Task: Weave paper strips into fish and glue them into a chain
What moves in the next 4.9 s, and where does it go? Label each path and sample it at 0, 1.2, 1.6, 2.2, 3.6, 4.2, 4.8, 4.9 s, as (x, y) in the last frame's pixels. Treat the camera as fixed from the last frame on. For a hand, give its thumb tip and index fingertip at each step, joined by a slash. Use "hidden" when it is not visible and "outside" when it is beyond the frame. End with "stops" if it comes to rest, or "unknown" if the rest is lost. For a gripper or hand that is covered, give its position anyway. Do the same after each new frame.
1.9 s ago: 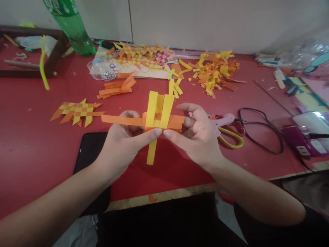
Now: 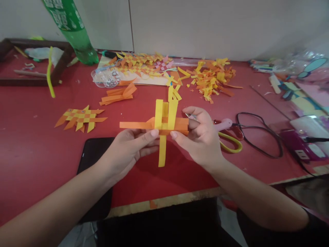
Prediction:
partly woven orange and yellow paper strips: (164, 124) (150, 117) (144, 110) (146, 110) (148, 111) (147, 110) (144, 108) (139, 106)
pink hot glue gun: (218, 127) (207, 130) (209, 124) (185, 134) (186, 133) (186, 133) (184, 131) (185, 128)
left hand: (160, 130)/(161, 130) (146, 119)/(144, 125) (142, 116)/(140, 118) (141, 115)/(140, 115) (143, 116)/(141, 117) (140, 116)/(140, 116) (137, 112)/(137, 115) (135, 111)/(135, 115)
right hand: (171, 132)/(184, 114) (223, 126)/(209, 123) (199, 127)/(191, 124) (185, 132)/(183, 129) (187, 133)/(187, 134) (187, 133)/(184, 132) (189, 131)/(186, 130) (190, 130)/(186, 126)

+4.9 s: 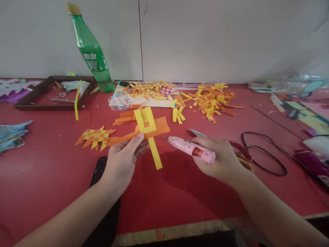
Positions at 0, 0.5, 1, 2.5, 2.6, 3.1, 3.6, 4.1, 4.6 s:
partly woven orange and yellow paper strips: (148, 128) (156, 134) (173, 151) (175, 153) stops
pink hot glue gun: (190, 149) (187, 150) (174, 139) stops
left hand: (144, 133)/(144, 136) (152, 139)/(151, 140) (169, 157)/(171, 158) (171, 157)/(161, 148) (171, 157)/(161, 148) (171, 156)/(160, 146) (169, 155)/(159, 147) (168, 155)/(159, 146) (171, 157)/(165, 158)
right hand: (196, 150)/(191, 146) (189, 156)/(185, 145) (175, 167)/(177, 167) (181, 150)/(189, 152) (181, 150)/(189, 153) (184, 149)/(194, 150) (185, 149)/(195, 148) (184, 148)/(194, 146) (185, 146)/(188, 141)

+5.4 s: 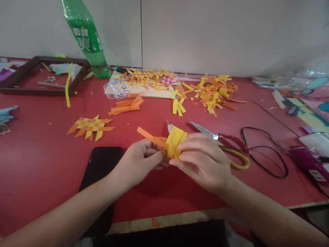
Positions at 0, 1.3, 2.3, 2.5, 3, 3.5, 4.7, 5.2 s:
partly woven orange and yellow paper strips: (173, 145) (175, 145) (177, 147) (177, 148) (177, 150) (172, 150) (165, 143) (165, 144)
left hand: (168, 152)/(166, 152) (177, 162)/(173, 150) (174, 154)/(170, 156) (175, 155)/(173, 158) (177, 158)/(173, 159) (173, 156)/(174, 164) (167, 145)/(170, 142) (172, 150)/(171, 149)
right hand: (173, 158)/(180, 161) (177, 151)/(184, 141) (179, 155)/(187, 144) (179, 158)/(186, 145) (185, 144)/(196, 133) (185, 150)/(186, 151) (178, 162)/(174, 169) (188, 152)/(191, 139)

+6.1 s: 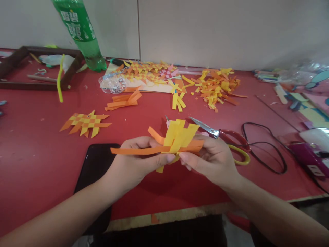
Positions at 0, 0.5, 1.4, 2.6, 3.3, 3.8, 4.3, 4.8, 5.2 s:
partly woven orange and yellow paper strips: (175, 145) (175, 146) (156, 126) (155, 128) (155, 128) (154, 127) (152, 124) (163, 134) (174, 162)
pink hot glue gun: (169, 124) (169, 124) (213, 124) (192, 147) (191, 147) (191, 146) (191, 141) (185, 142) (182, 141)
left hand: (177, 156)/(165, 159) (177, 156)/(170, 155) (150, 129)/(147, 126) (152, 134)/(153, 129) (149, 131)/(148, 127) (148, 130)/(147, 126) (146, 128)/(143, 123) (156, 134)/(152, 131) (171, 162)/(173, 160)
right hand: (180, 152)/(181, 157) (177, 152)/(179, 160) (202, 134)/(199, 125) (193, 148)/(193, 149) (195, 148)/(197, 153) (196, 148)/(203, 155) (197, 145)/(197, 147) (197, 140)/(185, 131) (181, 149)/(175, 140)

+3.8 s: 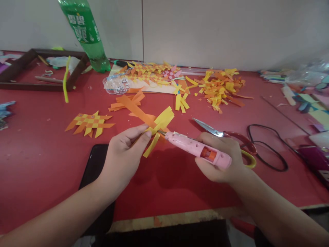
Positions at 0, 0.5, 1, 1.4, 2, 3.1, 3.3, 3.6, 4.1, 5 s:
partly woven orange and yellow paper strips: (158, 128) (156, 125) (166, 136) (177, 164) (173, 149) (176, 141) (177, 140) (178, 141) (177, 143) (178, 144)
pink hot glue gun: (195, 148) (195, 143) (189, 143) stops
left hand: (151, 131)/(150, 127) (149, 129)/(147, 124) (159, 135)/(156, 132) (175, 164)/(177, 162) (170, 146)/(169, 145) (170, 145)/(171, 138) (170, 146)/(171, 138) (170, 148)/(170, 139) (172, 148)/(168, 146) (171, 148)/(167, 149)
right hand: (200, 150)/(207, 157) (201, 147)/(201, 149) (200, 142)/(189, 132) (184, 151)/(179, 142) (184, 156)/(174, 156) (182, 148)/(189, 148) (181, 148)/(189, 148) (183, 147)/(191, 149) (182, 150)/(191, 151) (186, 152)/(197, 144)

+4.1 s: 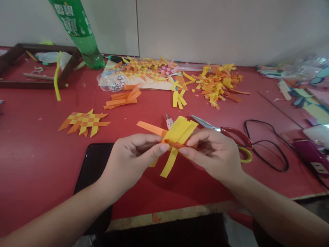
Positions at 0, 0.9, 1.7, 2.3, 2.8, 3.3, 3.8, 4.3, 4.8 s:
partly woven orange and yellow paper strips: (174, 141) (175, 141) (173, 142) (171, 145) (174, 146) (173, 144) (158, 134) (158, 131) (157, 131)
pink hot glue gun: (170, 123) (170, 123) (170, 123) (170, 123) (170, 123) (170, 123) (186, 141) (217, 130) (195, 150)
left hand: (169, 146)/(165, 144) (168, 145)/(163, 146) (166, 145)/(162, 147) (171, 149)/(168, 157) (171, 150)/(167, 155) (169, 144)/(161, 144) (157, 134)/(152, 128) (151, 131)/(146, 121) (153, 132)/(148, 126)
right hand: (179, 147)/(188, 148) (183, 149)/(194, 141) (179, 150)/(190, 136) (177, 149)/(186, 139) (175, 152)/(184, 135) (186, 136)/(190, 128) (201, 138)/(187, 130) (200, 132)/(198, 124) (188, 154)/(186, 143)

